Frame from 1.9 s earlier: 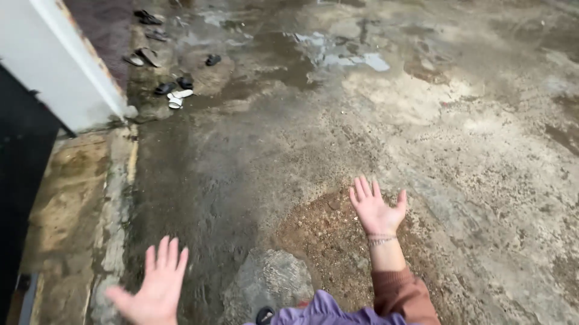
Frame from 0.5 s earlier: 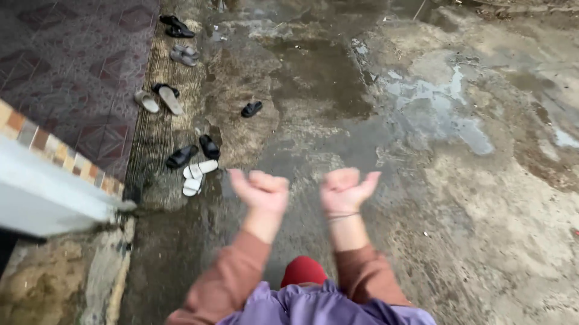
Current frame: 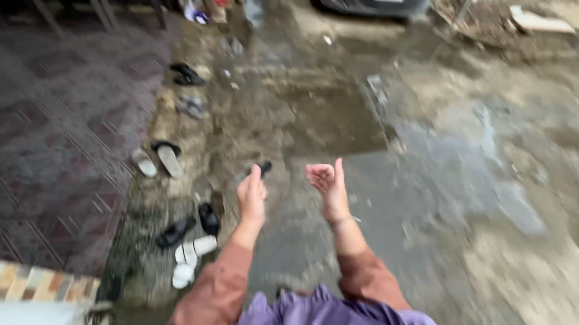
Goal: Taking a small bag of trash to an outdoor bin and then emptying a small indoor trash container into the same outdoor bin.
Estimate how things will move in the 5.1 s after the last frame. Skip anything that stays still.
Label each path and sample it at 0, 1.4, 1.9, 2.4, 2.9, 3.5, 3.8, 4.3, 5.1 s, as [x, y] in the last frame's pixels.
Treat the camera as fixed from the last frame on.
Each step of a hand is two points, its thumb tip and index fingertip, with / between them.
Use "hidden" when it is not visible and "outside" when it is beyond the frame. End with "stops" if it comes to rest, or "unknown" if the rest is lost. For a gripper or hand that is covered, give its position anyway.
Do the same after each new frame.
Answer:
left hand: [243, 175]/[254, 195] [261, 10]/[257, 12] outside outside outside outside outside outside outside
right hand: [337, 165]/[321, 172] [267, 14]/[263, 17] outside outside outside outside outside outside outside

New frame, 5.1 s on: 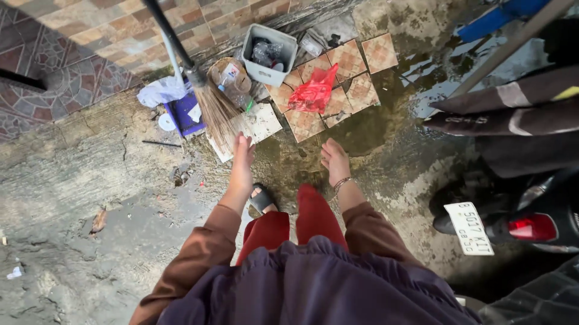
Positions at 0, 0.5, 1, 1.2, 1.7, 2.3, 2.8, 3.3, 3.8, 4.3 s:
red plastic bag: [313, 92] [313, 92] [314, 98] [312, 97] [300, 100] [230, 163] [94, 289] outside outside outside
left hand: [239, 139]/[239, 132] [269, 106]/[273, 108] [275, 87]/[278, 91] [276, 89]/[280, 93] [284, 109]/[288, 113] [215, 207]/[222, 200] outside outside outside outside
right hand: [329, 143]/[328, 139] [326, 105]/[334, 101] [329, 84]/[335, 76] [326, 84]/[328, 80] [309, 114]/[310, 110] [238, 167]/[238, 165] [51, 276]/[64, 275] outside outside outside

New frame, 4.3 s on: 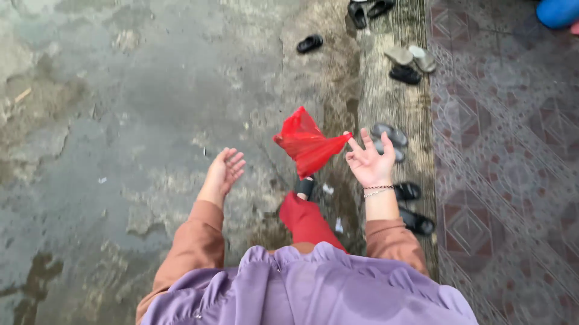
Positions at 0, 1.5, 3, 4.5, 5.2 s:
red plastic bag: [308, 144] outside outside outside outside
left hand: [226, 148]/[236, 148] outside outside outside outside
right hand: [384, 129]/[361, 128] outside outside outside outside

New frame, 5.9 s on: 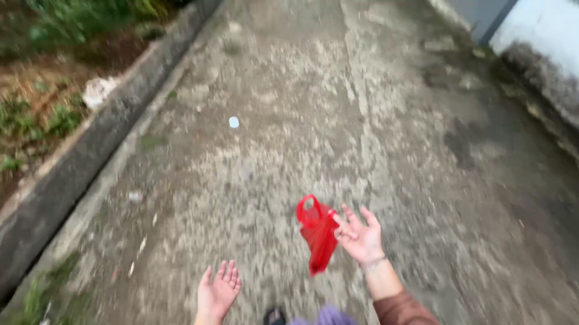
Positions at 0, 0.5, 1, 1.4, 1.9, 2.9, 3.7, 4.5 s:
red plastic bag: [318, 233] [273, 121] [247, 56] [236, 23] [242, 1] outside outside outside
left hand: [212, 265]/[227, 260] [218, 146]/[230, 146] [196, 99]/[206, 98] [212, 43]/[220, 45] [232, 16]/[238, 18] outside outside outside
right hand: [364, 208]/[345, 209] [304, 100]/[290, 102] [270, 40]/[260, 45] [256, 9]/[248, 14] outside outside outside outside

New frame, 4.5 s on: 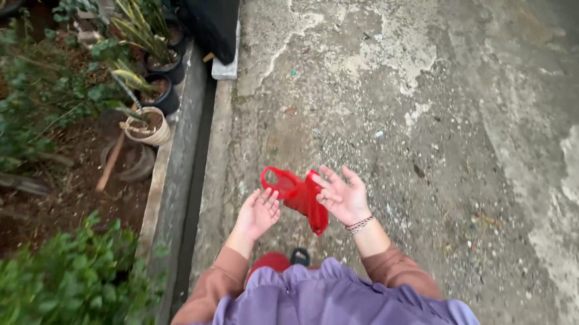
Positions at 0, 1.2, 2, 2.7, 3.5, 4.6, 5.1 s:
red plastic bag: [301, 197] outside outside outside outside outside outside
left hand: [257, 194]/[268, 193] outside outside outside outside outside outside
right hand: [345, 169]/[322, 172] outside outside outside outside outside outside

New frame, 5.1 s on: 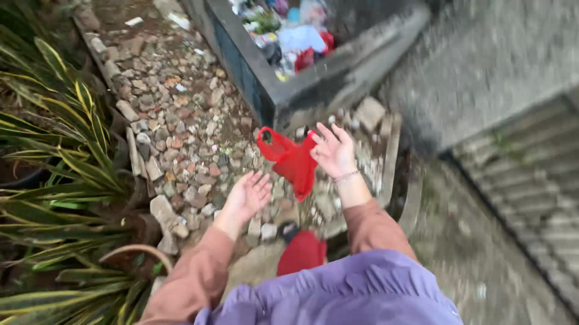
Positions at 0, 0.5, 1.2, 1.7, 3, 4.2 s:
red plastic bag: [292, 162] [295, 29] hidden hidden hidden hidden
left hand: [251, 180]/[260, 180] [227, 175]/[237, 170] outside outside unknown
right hand: [336, 131]/[318, 130] outside outside outside unknown

